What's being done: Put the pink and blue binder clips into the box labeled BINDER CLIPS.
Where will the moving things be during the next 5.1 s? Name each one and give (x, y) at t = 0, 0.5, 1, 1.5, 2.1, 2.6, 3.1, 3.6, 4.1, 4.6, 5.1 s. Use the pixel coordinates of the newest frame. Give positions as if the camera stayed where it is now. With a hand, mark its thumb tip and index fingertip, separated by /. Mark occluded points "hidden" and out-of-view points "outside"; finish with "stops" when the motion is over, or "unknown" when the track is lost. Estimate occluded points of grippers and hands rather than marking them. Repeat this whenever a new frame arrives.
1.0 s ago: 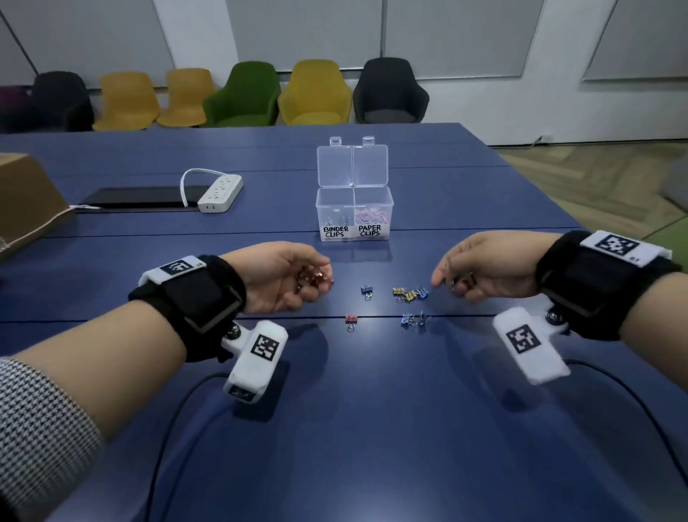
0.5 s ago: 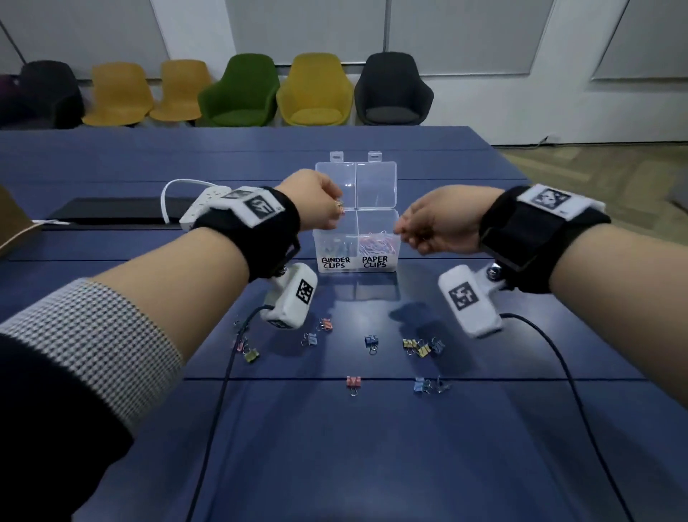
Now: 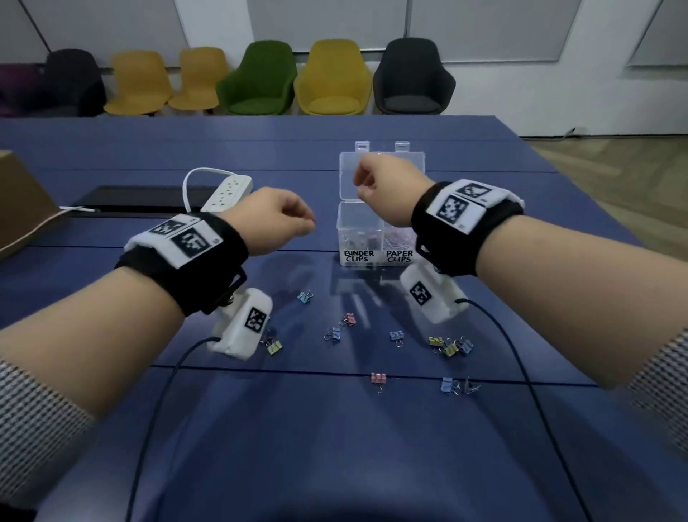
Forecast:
yellow binder clip: (274, 347) hidden hidden hidden hidden (267, 298) (271, 313) (274, 327) hidden hidden hidden
bunch of yellow and blue binder clips: (450, 347) (450, 347) hidden hidden (491, 317) (488, 317) hidden hidden hidden hidden hidden
blue binder clip: (448, 385) (448, 385) (421, 357) (423, 362) (424, 373) (424, 373) hidden hidden hidden hidden hidden
left hand: (314, 221)/(317, 220) (290, 373)/(292, 332) (309, 365)/(312, 345) (311, 361)/(312, 349) (288, 341)/(299, 345) (292, 271)/(284, 283) (327, 344)/(293, 339) (292, 321)/(300, 334) (334, 283)/(328, 280) (346, 177)/(346, 183) (326, 351)/(346, 297)
right hand: (362, 185)/(357, 185) (486, 417)/(454, 322) (434, 356)/(434, 340) (439, 361)/(437, 350) (484, 318)/(508, 304) (469, 313)/(478, 303) (405, 361)/(431, 351) (431, 345)/(434, 350) (462, 337)/(452, 338) (378, 173)/(361, 171) (405, 342)/(424, 321)

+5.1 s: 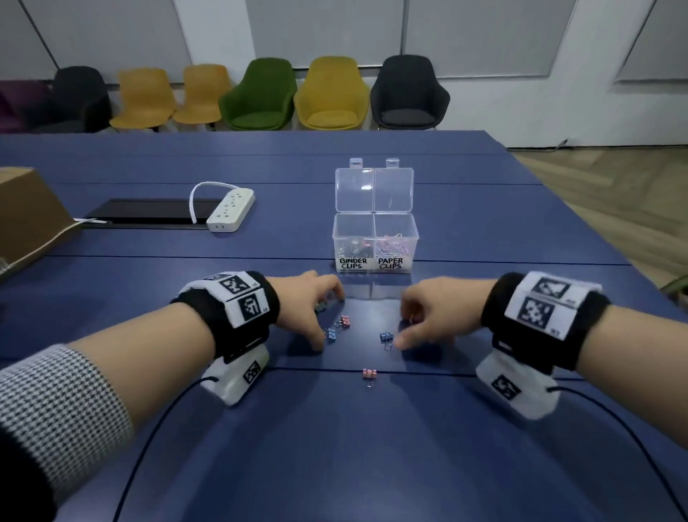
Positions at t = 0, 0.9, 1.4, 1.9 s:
left hand: (321, 351)/(340, 301) (321, 339)/(331, 341) (359, 212)/(361, 205) (313, 203)/(325, 202)
right hand: (392, 341)/(410, 322) (432, 350)/(425, 350) (418, 204)/(418, 196) (368, 210)/(356, 206)

